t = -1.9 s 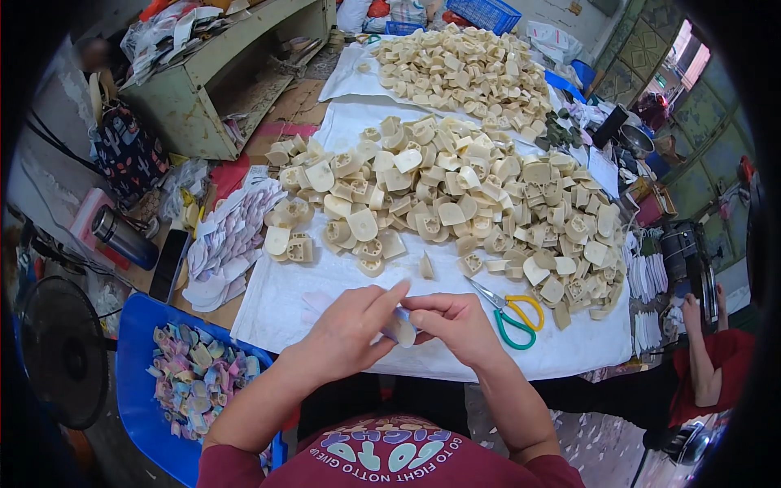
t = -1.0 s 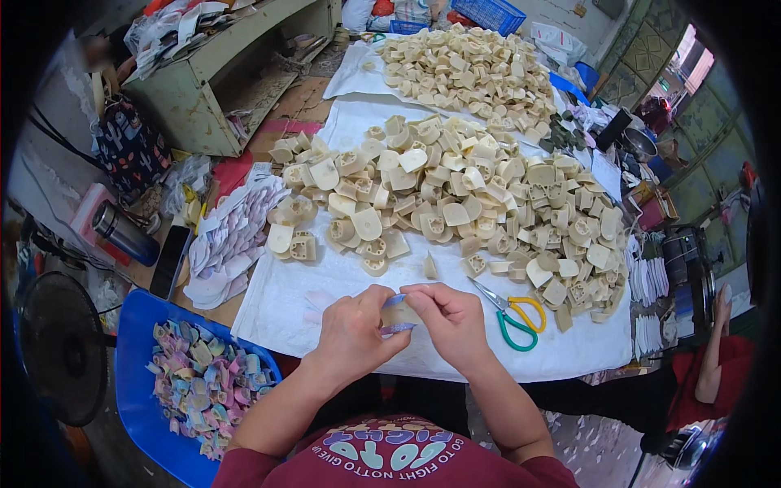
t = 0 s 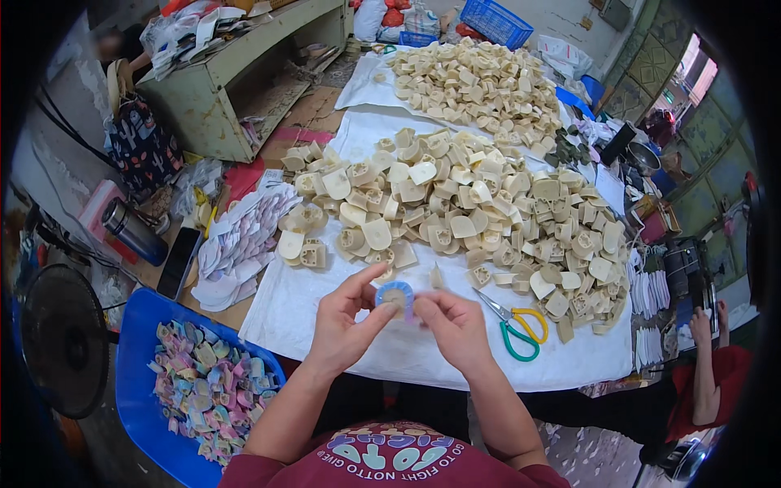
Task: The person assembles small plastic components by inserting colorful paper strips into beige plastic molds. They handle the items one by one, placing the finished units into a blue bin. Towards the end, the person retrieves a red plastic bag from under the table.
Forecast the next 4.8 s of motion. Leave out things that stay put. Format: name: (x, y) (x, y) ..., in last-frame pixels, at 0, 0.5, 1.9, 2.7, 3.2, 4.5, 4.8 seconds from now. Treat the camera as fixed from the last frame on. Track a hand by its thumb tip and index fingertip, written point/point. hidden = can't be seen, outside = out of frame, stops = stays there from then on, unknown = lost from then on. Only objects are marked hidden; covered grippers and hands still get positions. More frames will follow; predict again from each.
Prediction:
beige plastic mold with blue-purple wrap: (394, 300) (407, 314) (392, 307) (201, 353) (201, 353) hidden hidden
beige plastic mold: (436, 276) (436, 276) (436, 276) (436, 276) (436, 276) (423, 303) (398, 327)
pink paper strip with white back: hidden hidden hidden (328, 313) (339, 310) (364, 278) (383, 298)
left hand: (396, 313)/(392, 272) (398, 325)/(403, 295) (371, 302)/(382, 306) (195, 363)/(177, 346) (341, 332)/(340, 324) (340, 272)/(359, 266) (362, 291)/(380, 282)
right hand: (417, 304)/(406, 299) (427, 304)/(411, 336) (404, 326)/(398, 326) (352, 316)/(354, 308) (353, 304)/(355, 305) (424, 310)/(428, 292) (408, 336)/(412, 313)

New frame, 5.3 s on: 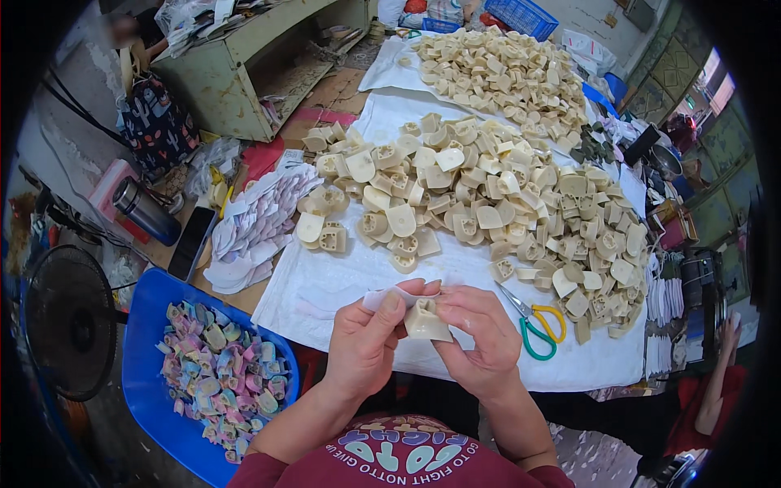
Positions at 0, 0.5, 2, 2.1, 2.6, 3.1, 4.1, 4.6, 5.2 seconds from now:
beige plastic mold: (426, 322) (436, 307) (431, 310) (434, 309) (423, 318) (420, 339) (419, 322) (439, 294) (420, 324)
pink paper strip with white back: (398, 296) (411, 294) (417, 306) (417, 303) (428, 309) (440, 317) (430, 328) (428, 288) (423, 337)
left hand: (398, 298)/(417, 285) (392, 295)/(399, 280) (420, 296)/(432, 264) (414, 299)/(427, 275) (411, 305)/(416, 302) (407, 352)/(412, 343) (419, 313)/(417, 298) (419, 309)/(420, 278) (413, 289)/(417, 257)
right hand: (438, 329)/(444, 310) (451, 322)/(454, 306) (430, 320)/(437, 306) (431, 316)/(435, 302) (419, 328)/(426, 318) (456, 338)/(459, 279) (430, 321)/(437, 311) (446, 305)/(451, 294) (426, 304)/(407, 283)

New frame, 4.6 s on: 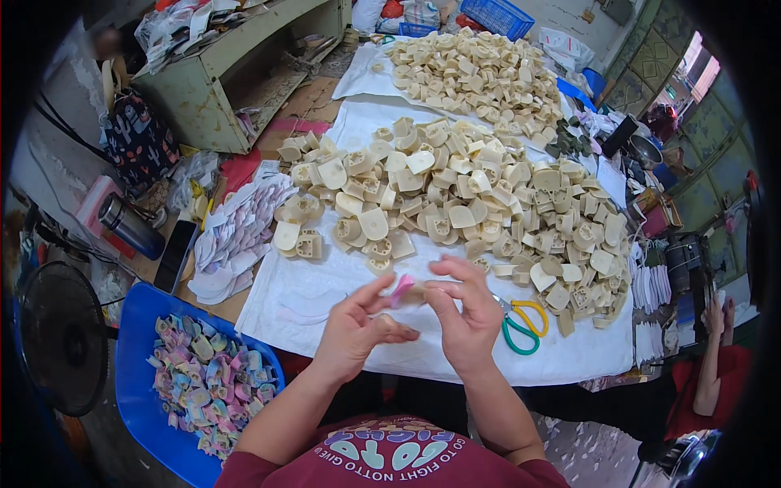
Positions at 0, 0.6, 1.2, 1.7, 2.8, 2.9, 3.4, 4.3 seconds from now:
beige plastic mold: (412, 294) (395, 325) (410, 316) (406, 323) (404, 296) (400, 293) (343, 321) hidden
pink paper strip with white back: (402, 289) (400, 337) (398, 314) (400, 333) (414, 301) (407, 305) (346, 315) hidden
left hand: (393, 309)/(394, 280) (385, 290)/(389, 259) (398, 329)/(380, 254) (392, 339)/(416, 290) (409, 305)/(397, 279) (408, 303)/(395, 279) (341, 332)/(324, 309) (312, 326)/(307, 314)
right hand: (419, 305)/(423, 294) (400, 305)/(380, 285) (403, 334)/(392, 287) (417, 303)/(400, 299) (426, 276)/(406, 270) (418, 283)/(404, 272) (351, 320)/(351, 300) (380, 266)/(376, 272)

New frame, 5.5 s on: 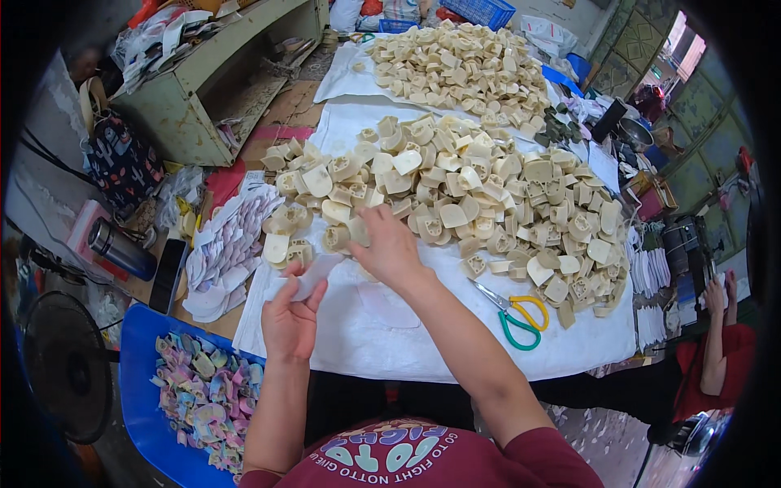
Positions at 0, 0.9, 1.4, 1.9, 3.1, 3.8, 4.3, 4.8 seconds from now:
beige plastic mold: (359, 229) (369, 336) (370, 335) (379, 326) (387, 320) (387, 338) (389, 322) (382, 325)
pink-blue paper strip with white back: (311, 276) (351, 272) (354, 304) (355, 310) (372, 310) (372, 350) (378, 321) hidden
left hand: (286, 277)/(298, 264) (329, 269)/(342, 258) (325, 306)/(359, 283) (348, 308)/(370, 292) (355, 310)/(375, 302) (377, 335)/(383, 291) (364, 308)/(381, 291) (369, 310)/(371, 310)
right hand: (362, 236)/(373, 209) (376, 342)/(377, 314) (393, 336)/(394, 321) (403, 331)/(404, 317) (413, 329)/(411, 315) (413, 339)/(409, 329) (393, 328)/(399, 307) (387, 332)/(394, 314)

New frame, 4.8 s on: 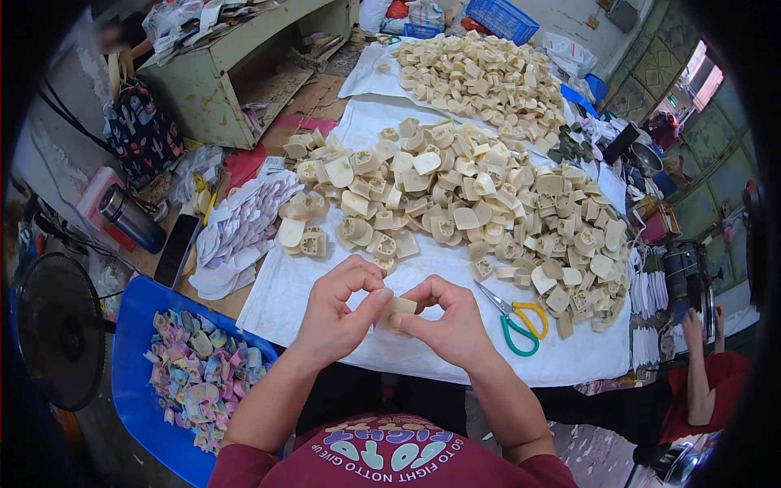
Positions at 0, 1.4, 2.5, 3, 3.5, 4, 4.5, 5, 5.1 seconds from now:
beige plastic mold: (397, 312) (399, 310) (392, 309) (392, 308) (409, 313) (408, 323) (409, 311) (396, 298) (399, 294)
pink-blue paper strip with white back: hidden hidden (385, 321) (377, 296) (400, 305) (397, 330) (408, 323) (400, 310) (402, 307)
left hand: (385, 297)/(386, 298) (401, 315)/(402, 305) (372, 287)/(394, 265) (391, 287)/(383, 250) (405, 321)/(387, 253) (389, 332)/(416, 287) (408, 321)/(401, 291) (412, 303)/(385, 285) (410, 302)/(385, 284)
right hand: (399, 321)/(407, 305) (406, 315)/(410, 303) (404, 315)/(397, 279) (386, 326)/(384, 283) (410, 329)/(403, 281) (421, 306)/(409, 296) (425, 293)/(409, 287) (416, 287)/(400, 274) (409, 289)/(398, 274)

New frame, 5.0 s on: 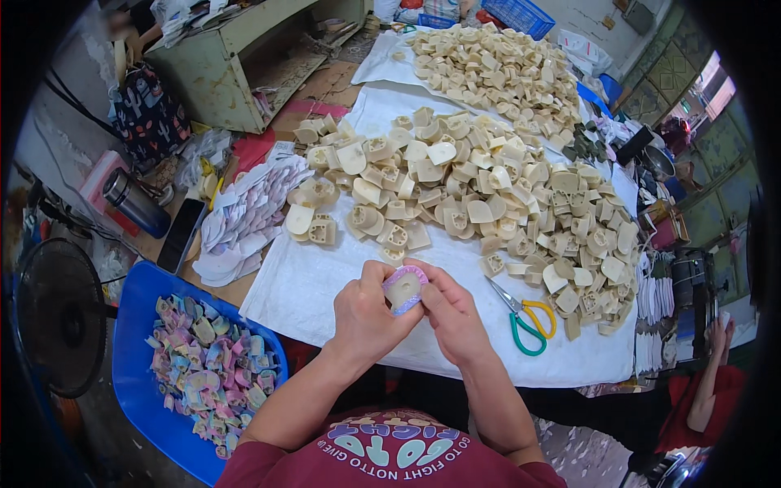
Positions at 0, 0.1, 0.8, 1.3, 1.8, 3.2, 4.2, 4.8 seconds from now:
beige plastic mold: (394, 235) (394, 235) (394, 235) (394, 235) (394, 235) (403, 315) (409, 302) (409, 309)
white-backed paper strip: hidden hidden hidden hidden (388, 316) (390, 281) (385, 291) (404, 330)
pink paper strip with white back: hidden hidden (390, 278) (390, 283) (456, 250) hidden hidden hidden
left hand: (420, 295)/(392, 276) (418, 294)/(392, 275) (207, 337)/(184, 314) (393, 312)/(396, 302) (378, 309)/(365, 287) (377, 281)/(395, 260) (385, 291)/(400, 284) (395, 307)/(402, 289)
right hand: (424, 278)/(409, 265) (417, 281)/(406, 265) (397, 301)/(402, 292) (408, 297)/(405, 298) (461, 280)/(460, 274) (414, 325)/(424, 304) (425, 322)/(426, 300) (417, 318)/(419, 306)

